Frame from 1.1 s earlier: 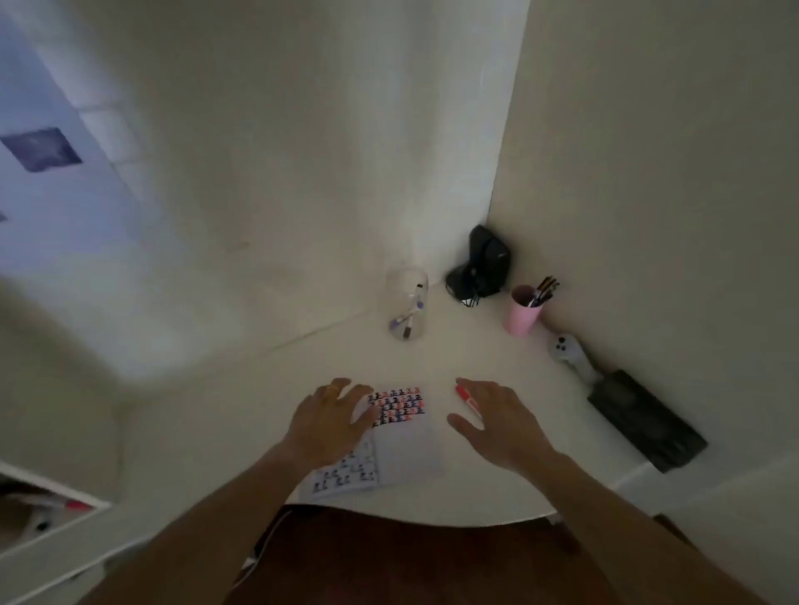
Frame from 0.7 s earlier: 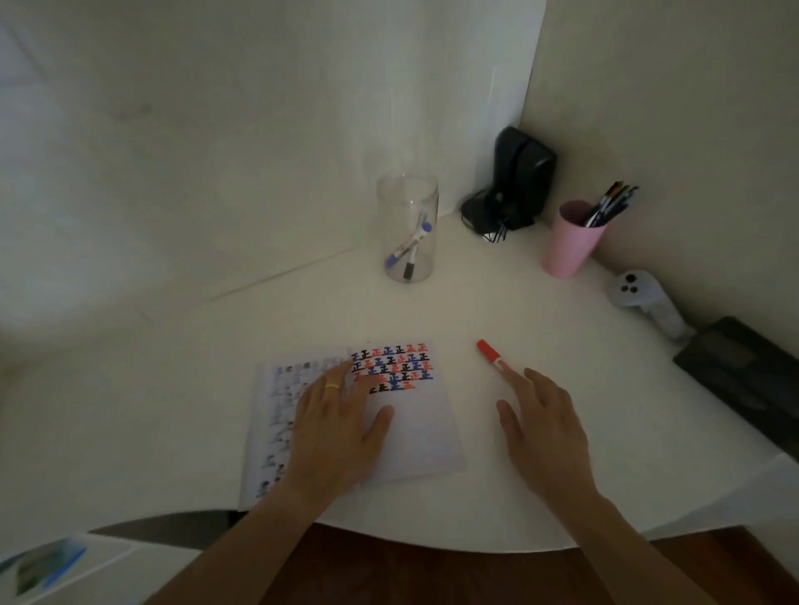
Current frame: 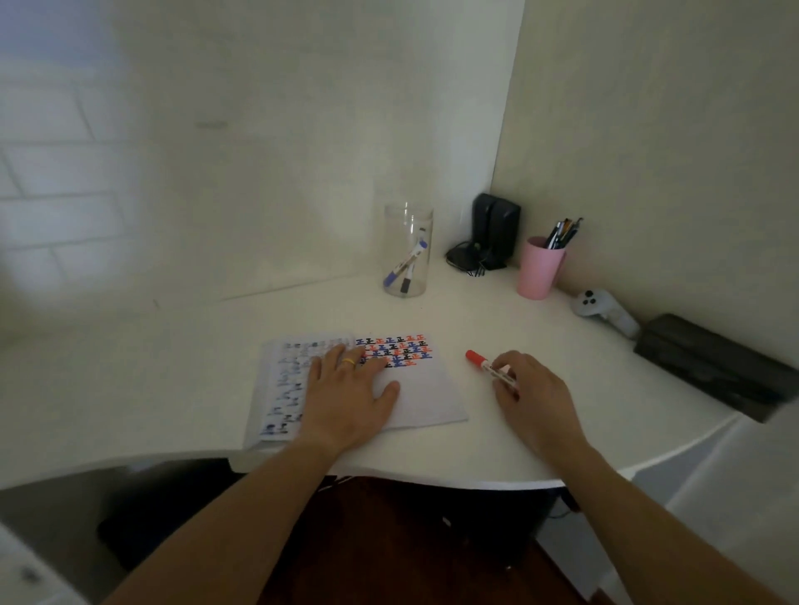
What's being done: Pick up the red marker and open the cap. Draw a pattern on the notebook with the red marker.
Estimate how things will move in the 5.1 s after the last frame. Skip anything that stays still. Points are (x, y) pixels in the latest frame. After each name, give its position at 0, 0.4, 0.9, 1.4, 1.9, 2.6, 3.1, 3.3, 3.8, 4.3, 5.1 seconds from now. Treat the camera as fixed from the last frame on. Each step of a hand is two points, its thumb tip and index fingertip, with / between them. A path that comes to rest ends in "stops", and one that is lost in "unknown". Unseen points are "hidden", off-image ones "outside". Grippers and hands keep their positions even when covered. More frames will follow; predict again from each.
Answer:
red whiteboard marker: (494, 372) (482, 376) (421, 315) (417, 307) (418, 308) (460, 334) (455, 338) (456, 337) (458, 338) (453, 341) (445, 294)
red marker cap: (474, 358) (442, 345) (404, 331) (391, 321) (397, 320) (380, 350) (381, 350) (381, 350) (381, 350) (381, 351) (376, 333)
left hand: (394, 382)/(383, 356) (396, 380)/(384, 355) (369, 298)/(372, 318) (397, 320)/(395, 318) (392, 318)/(387, 332) (384, 349)/(391, 345) (384, 350)/(391, 346) (384, 350)/(392, 346) (383, 350)/(391, 346) (383, 350)/(390, 346) (382, 332)/(385, 331)
right hand: (501, 384)/(498, 370) (484, 377)/(478, 362) (415, 306)/(419, 317) (405, 309)/(397, 311) (412, 300)/(408, 319) (430, 344)/(429, 343) (429, 348)/(426, 348) (429, 347)/(427, 347) (431, 346)/(428, 348) (425, 350)/(423, 351) (426, 284)/(424, 283)

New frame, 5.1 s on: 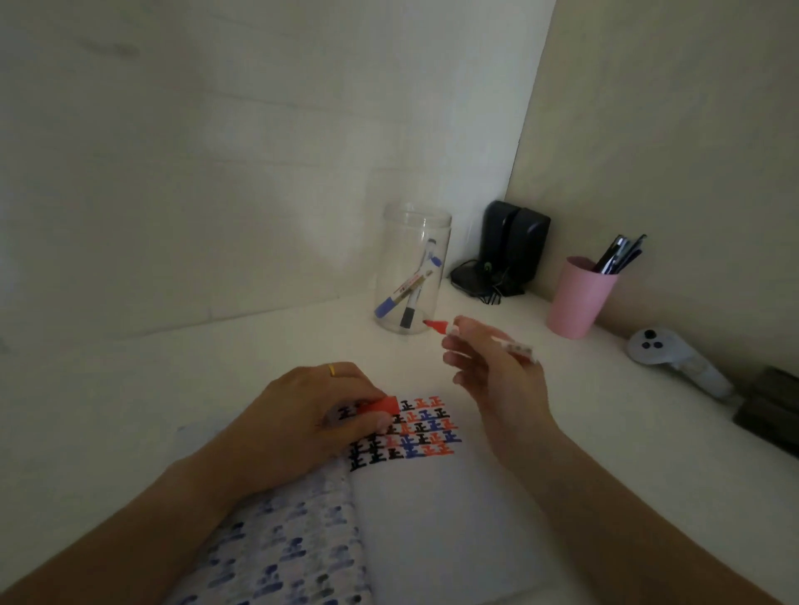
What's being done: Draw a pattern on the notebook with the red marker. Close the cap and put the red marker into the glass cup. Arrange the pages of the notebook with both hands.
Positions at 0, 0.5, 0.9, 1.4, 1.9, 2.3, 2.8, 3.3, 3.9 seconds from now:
red whiteboard marker: (482, 341) (459, 354) (433, 368) (432, 379) (408, 389) (459, 175) (405, 266) (398, 289) (398, 289)
red marker cap: (378, 407) (363, 373) (373, 378) (377, 380) (433, 343) (494, 150) (416, 241) (405, 269) (405, 269)
left hand: (393, 413)/(394, 405) (367, 383)/(375, 358) (376, 387)/(376, 366) (365, 371)/(372, 386) (348, 346)/(361, 313) (317, 341)/(327, 313) (319, 344)/(333, 323) (346, 392)/(340, 384) (341, 507)/(334, 446)
right hand: (460, 327)/(453, 324) (453, 357)/(440, 354) (431, 363)/(410, 362) (427, 381)/(416, 366) (412, 386)/(430, 318) (478, 165)/(510, 132) (432, 209)/(424, 218) (429, 400)/(432, 368) (447, 501)/(451, 469)

